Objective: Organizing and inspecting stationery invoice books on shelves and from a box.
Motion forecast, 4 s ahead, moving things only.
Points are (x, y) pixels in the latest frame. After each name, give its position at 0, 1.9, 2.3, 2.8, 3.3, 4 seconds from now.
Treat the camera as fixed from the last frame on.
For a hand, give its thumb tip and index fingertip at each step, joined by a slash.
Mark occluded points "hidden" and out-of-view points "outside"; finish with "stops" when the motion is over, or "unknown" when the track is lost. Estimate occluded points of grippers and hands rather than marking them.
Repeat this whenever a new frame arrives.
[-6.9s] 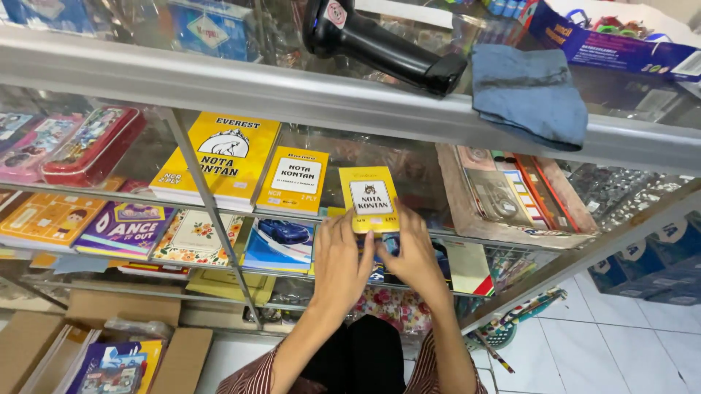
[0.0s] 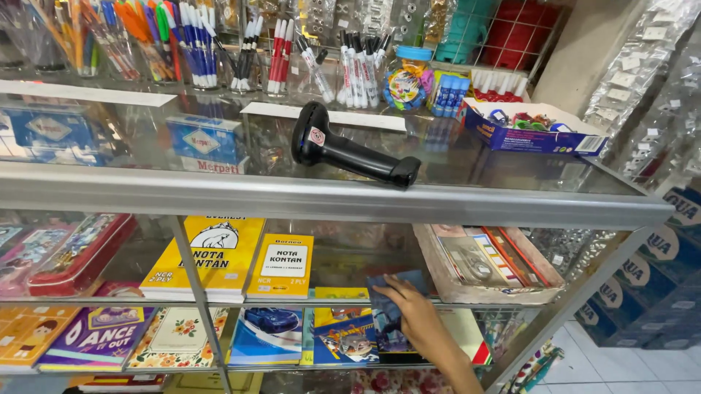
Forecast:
small yellow invoice book with animal head logo: hidden outside (332, 389) (392, 279) (397, 270) (403, 265)
blue cleaning cloth: (394, 298) (472, 164) stops
right hand: (406, 310)/(378, 283) (476, 185)/(477, 146) outside (412, 309)/(392, 287) (419, 313)/(411, 294) (420, 302)/(420, 291)

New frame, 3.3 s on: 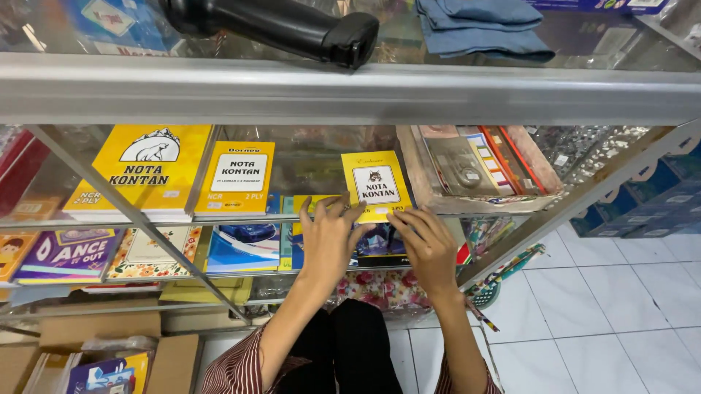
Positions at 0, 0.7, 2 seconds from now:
left hand: (371, 228)/(363, 205) (376, 218)/(368, 197) (234, 232)/(204, 212)
right hand: (400, 234)/(391, 214) (402, 222)/(402, 210) (270, 218)/(269, 199)

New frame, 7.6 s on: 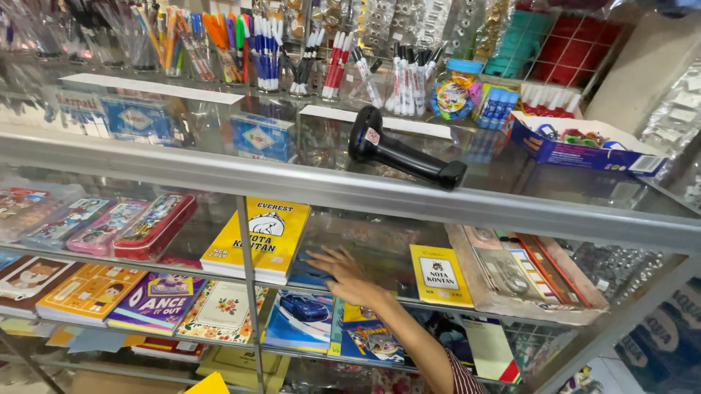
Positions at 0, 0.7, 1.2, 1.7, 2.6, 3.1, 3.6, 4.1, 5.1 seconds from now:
small yellow Borneo invoice book stack: hidden hidden hidden outside (386, 331) (376, 260) (382, 263) stops
blue cleaning cloth: (314, 269) (366, 272) (435, 314) (499, 172) stops
right hand: (326, 284)/(307, 259) (386, 293)/(360, 256) (469, 321)/(451, 278) (537, 236)/(511, 186) (405, 370)/(399, 352) (443, 297)/(442, 284) (438, 296)/(437, 284) (437, 298)/(437, 284) (424, 298)/(431, 276)

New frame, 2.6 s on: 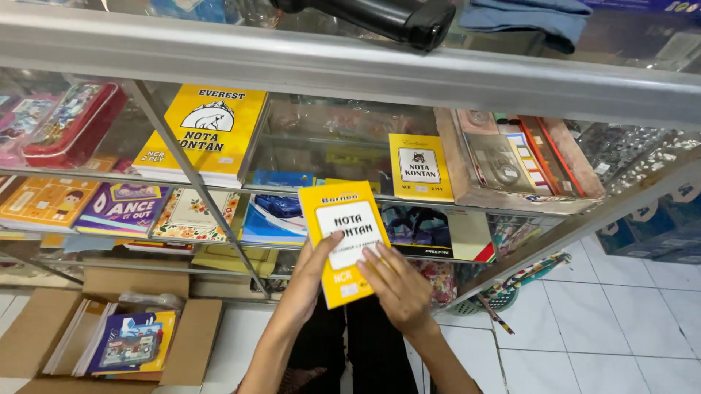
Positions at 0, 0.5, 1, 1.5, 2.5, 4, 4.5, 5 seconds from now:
small yellow Borneo invoice book stack: (348, 239) (346, 157) (355, 160) stops
left hand: (330, 237)/(337, 221) (340, 157)/(325, 137) (351, 158)/(330, 140) (361, 158)/(324, 141) (352, 200)/(337, 154) (341, 196)/(331, 167) (338, 195)/(327, 166) (332, 195)/(325, 165)
right hand: (367, 278)/(360, 262) (417, 199)/(417, 185) (412, 197)/(413, 184) (410, 199)/(412, 184) (395, 201)/(405, 176) (385, 196)/(382, 184) (381, 195)/(378, 185) (377, 194)/(378, 179)

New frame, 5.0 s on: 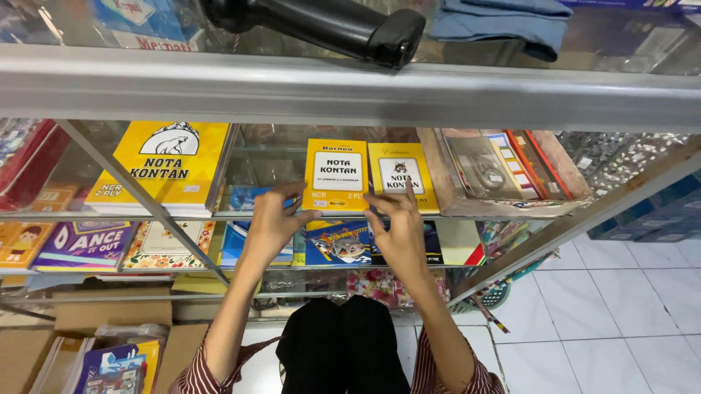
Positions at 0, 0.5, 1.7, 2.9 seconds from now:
left hand: (317, 215)/(308, 183) (319, 203)/(302, 181) (301, 217)/(290, 180) (303, 215)/(295, 188)
right hand: (366, 213)/(365, 197) (356, 212)/(364, 192) (347, 215)/(350, 194) (350, 214)/(354, 198)

